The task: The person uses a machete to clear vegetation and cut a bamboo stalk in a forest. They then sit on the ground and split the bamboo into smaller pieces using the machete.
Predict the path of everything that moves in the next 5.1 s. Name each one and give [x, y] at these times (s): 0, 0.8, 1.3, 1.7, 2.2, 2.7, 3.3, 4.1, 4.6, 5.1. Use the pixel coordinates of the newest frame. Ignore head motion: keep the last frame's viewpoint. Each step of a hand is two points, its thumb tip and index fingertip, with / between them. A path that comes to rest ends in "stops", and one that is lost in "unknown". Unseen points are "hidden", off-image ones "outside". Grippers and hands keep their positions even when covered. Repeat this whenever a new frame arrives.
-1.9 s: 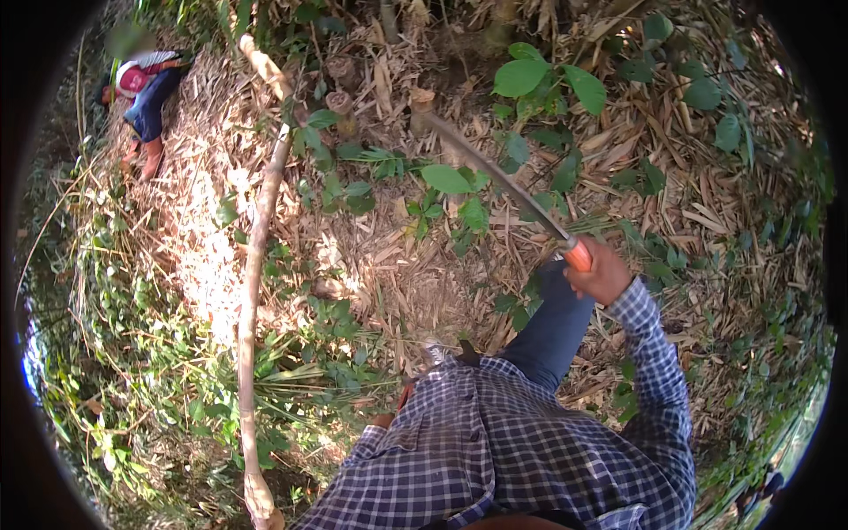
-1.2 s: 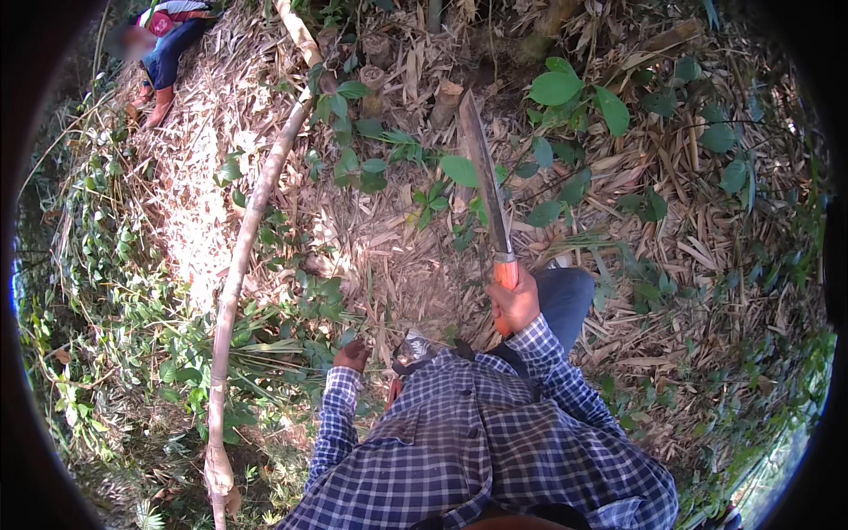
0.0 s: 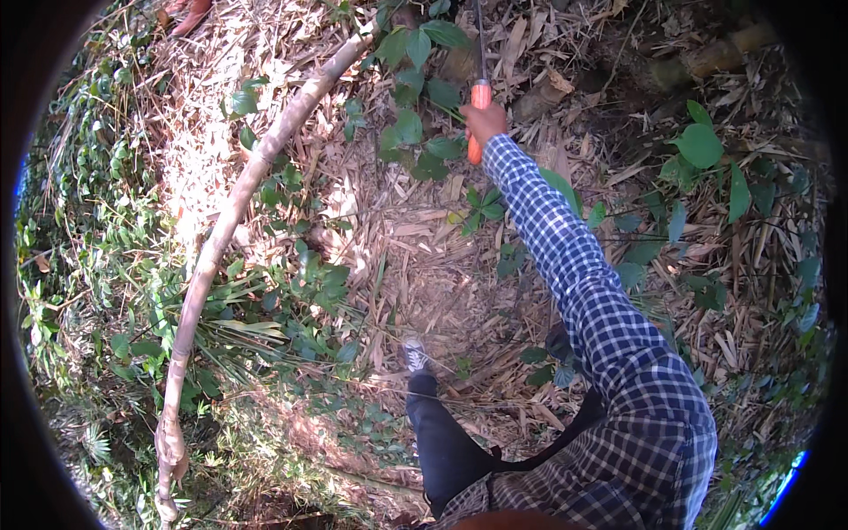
machete with orange handle: [481, 60] [468, 68] [489, 44] outside [477, 195] [477, 158] [475, 101] [550, 32] [487, 65] [680, 16]
left hand: [399, 489]/[401, 489] [474, 123]/[481, 128] [403, 320]/[395, 316] [434, 413]/[420, 414] [450, 430]/[432, 431] [449, 419]/[431, 421] [440, 426]/[426, 428] [391, 411]/[391, 415] [404, 464]/[405, 467] [390, 448]/[390, 449]
right hand: [458, 109]/[466, 115] [457, 122]/[465, 124] [481, 89]/[488, 91] outside [476, 217]/[485, 213] [453, 62]/[451, 31] [499, 150]/[506, 146] [505, 96]/[510, 98] [471, 107]/[477, 114] [651, 0]/[649, 6]

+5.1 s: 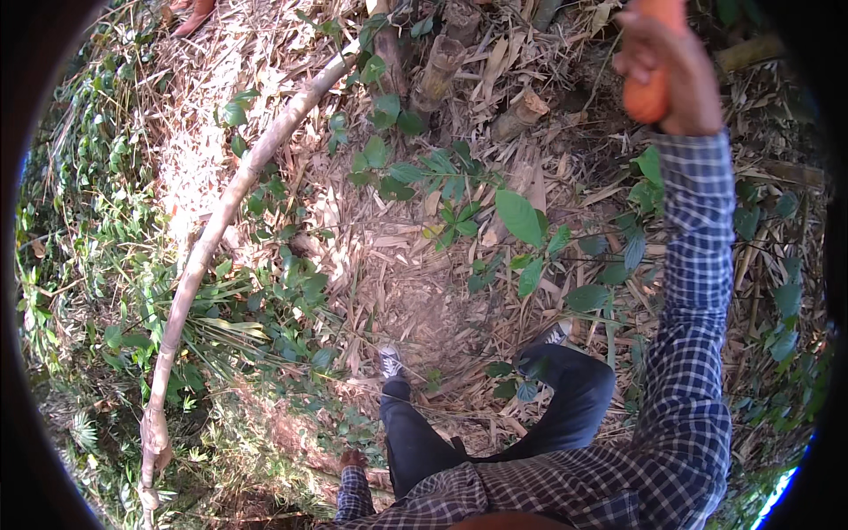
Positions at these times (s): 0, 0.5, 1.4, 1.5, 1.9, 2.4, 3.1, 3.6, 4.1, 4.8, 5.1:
machete with orange handle: [655, 33] [457, 89] [472, 81] [476, 83] [472, 80] [503, 30] [458, 112] [470, 75] [493, 5] [466, 191] [512, 250]
left hand: [356, 446]/[356, 447] [359, 458]/[360, 459] [378, 456]/[377, 457] [382, 445]/[382, 446] [367, 470]/[366, 471] [375, 437]/[376, 437] [426, 429]/[402, 425] [424, 432]/[401, 428] [422, 431]/[401, 426] [406, 419]/[395, 416] [414, 186]/[400, 177]
right hand: [621, 16]/[620, 22] [445, 121]/[449, 126] [462, 118]/[467, 116] [460, 129]/[465, 125] [453, 126]/[458, 127] [483, 93]/[497, 82] [476, 145]/[488, 140] [503, 126]/[514, 114] [448, 40]/[460, 26] [464, 268]/[473, 262] [514, 325]/[521, 317]

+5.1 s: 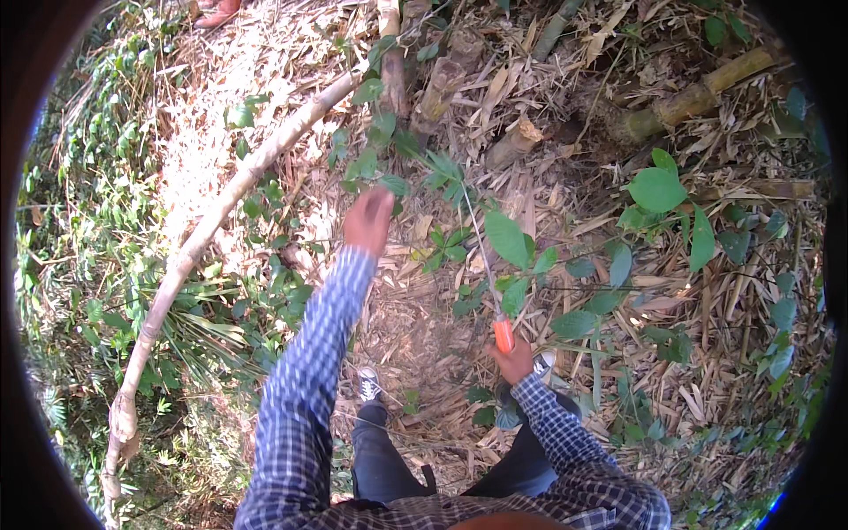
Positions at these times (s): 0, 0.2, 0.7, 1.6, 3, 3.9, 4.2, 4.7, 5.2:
machete with orange handle: [488, 272] [492, 291] [531, 279] hidden [468, 135] [426, 112] [411, 104] [452, 107] [454, 118]
left hand: [392, 201]/[380, 193] [441, 73]/[410, 74] [408, 84]/[401, 78] [308, 491]/[315, 494] [304, 464]/[306, 466] [301, 448]/[302, 449] [309, 466]/[311, 466] [324, 422]/[326, 424] [316, 427]/[314, 427]
right hand: [487, 347]/[495, 340] [485, 358]/[491, 361] [515, 339]/[514, 342] outside [465, 192]/[474, 188] unknown

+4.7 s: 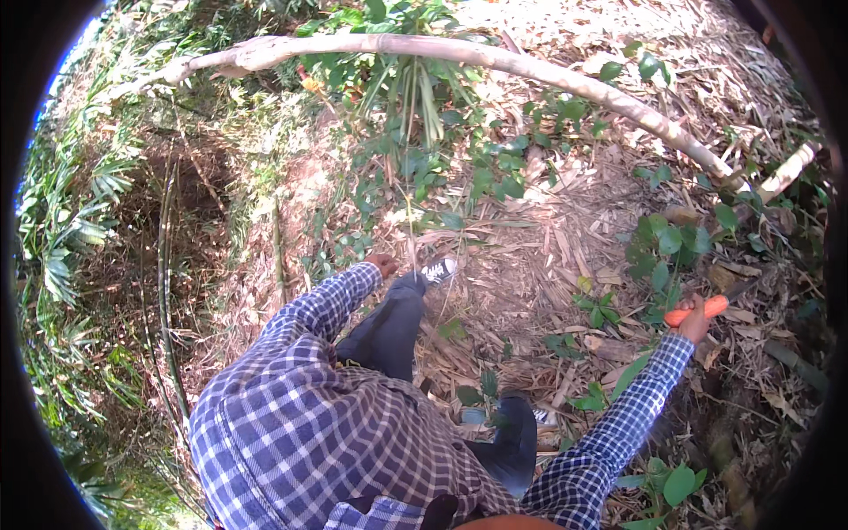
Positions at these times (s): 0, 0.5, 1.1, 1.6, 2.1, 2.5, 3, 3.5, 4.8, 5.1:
machete with orange handle: [731, 295] [718, 287] [654, 393] [644, 424] [639, 408] [635, 394] [557, 369] [556, 474] [596, 497] [718, 312]
short split bamboo piece: hidden hidden [737, 225] [715, 205] [673, 219] [518, 280] [476, 230] [436, 204] [401, 183] [406, 172]
left hand: [399, 263]/[395, 263] [388, 255]/[385, 252] [738, 232]/[738, 202] [720, 198]/[721, 189] [657, 220]/[656, 201] [490, 286]/[495, 282] [476, 255]/[486, 240] [442, 226]/[448, 212] [408, 186]/[408, 176] [418, 179]/[409, 170]
right hand: [698, 296]/[699, 304] [675, 313]/[680, 312] [603, 400]/[605, 403] [604, 425]/[604, 427] [595, 417]/[597, 418] [591, 394]/[593, 398] [489, 381]/[496, 384] [487, 462]/[489, 468] [540, 473]/[545, 478] [667, 334]/[670, 339]

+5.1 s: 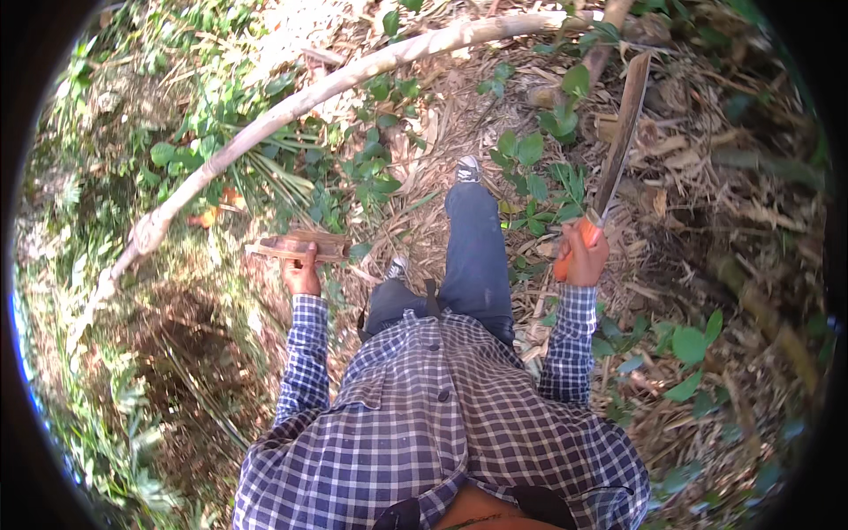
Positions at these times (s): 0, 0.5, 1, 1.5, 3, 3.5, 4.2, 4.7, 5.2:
machete with orange handle: [611, 175] [579, 72] [565, 142] [579, 139] [244, 274] [239, 289] [263, 71] [279, 39] [268, 56]
short split bamboo piece: [301, 248] [264, 371] [304, 396] [320, 425] [324, 302] [295, 336] [209, 178] [231, 70] [238, 77]
left hand: [310, 247]/[302, 243] [270, 362]/[260, 369] [302, 390]/[302, 394] [319, 418]/[320, 423] [325, 293]/[333, 299] [296, 317]/[298, 319] [217, 171]/[214, 174] [247, 66]/[237, 73] [251, 72]/[243, 72]
right hand: [568, 227]/[576, 228] [569, 125]/[575, 130] [565, 185]/[568, 191] [604, 195]/[609, 188] [275, 272]/[275, 266] [275, 282]/[266, 276] [297, 119]/[297, 101] [313, 79]/[319, 61] [305, 88]/[309, 80]

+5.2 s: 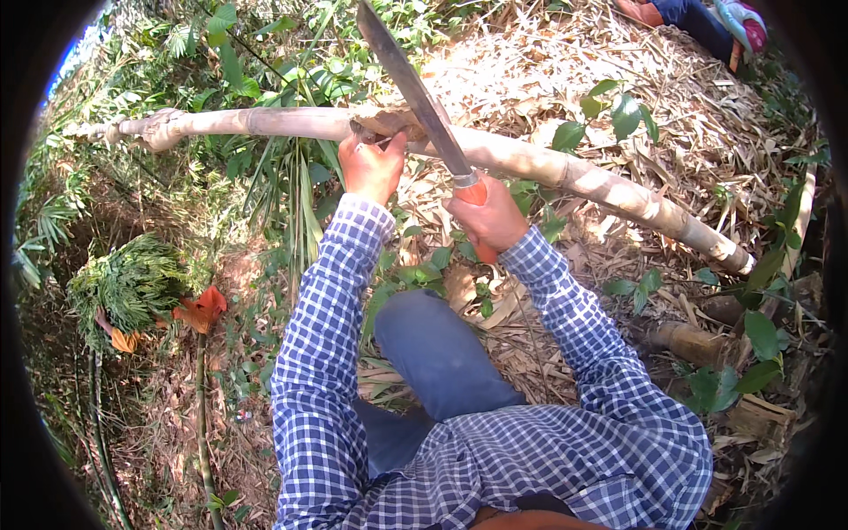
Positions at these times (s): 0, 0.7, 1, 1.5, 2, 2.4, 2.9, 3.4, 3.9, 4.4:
machete with orange handle: [437, 130] [451, 138] [459, 157] [457, 152] [409, 125] [415, 139] [420, 172] [616, 50] [435, 172] [503, 89]
short split bamboo piece: [387, 123] [413, 117] [378, 123] [361, 127] [365, 141] [368, 154] [370, 159] [363, 162] [373, 161] [366, 156]
left hand: [404, 131]/[396, 123] [415, 127]/[401, 120] [391, 128]/[376, 127] [369, 129]/[357, 124] [366, 141]/[361, 135] [383, 197]/[391, 189] [374, 183]/[363, 181] [362, 196]/[355, 189] [365, 182]/[351, 182] [352, 180]/[343, 187]
right hand: [449, 200]/[455, 193] [466, 202]/[473, 194] [466, 211]/[474, 205] [466, 207]/[473, 201] [401, 193]/[408, 180] [393, 200]/[398, 192] [443, 228]/[458, 215] [510, 93]/[514, 89] [436, 219]/[444, 209] [479, 103]/[492, 99]

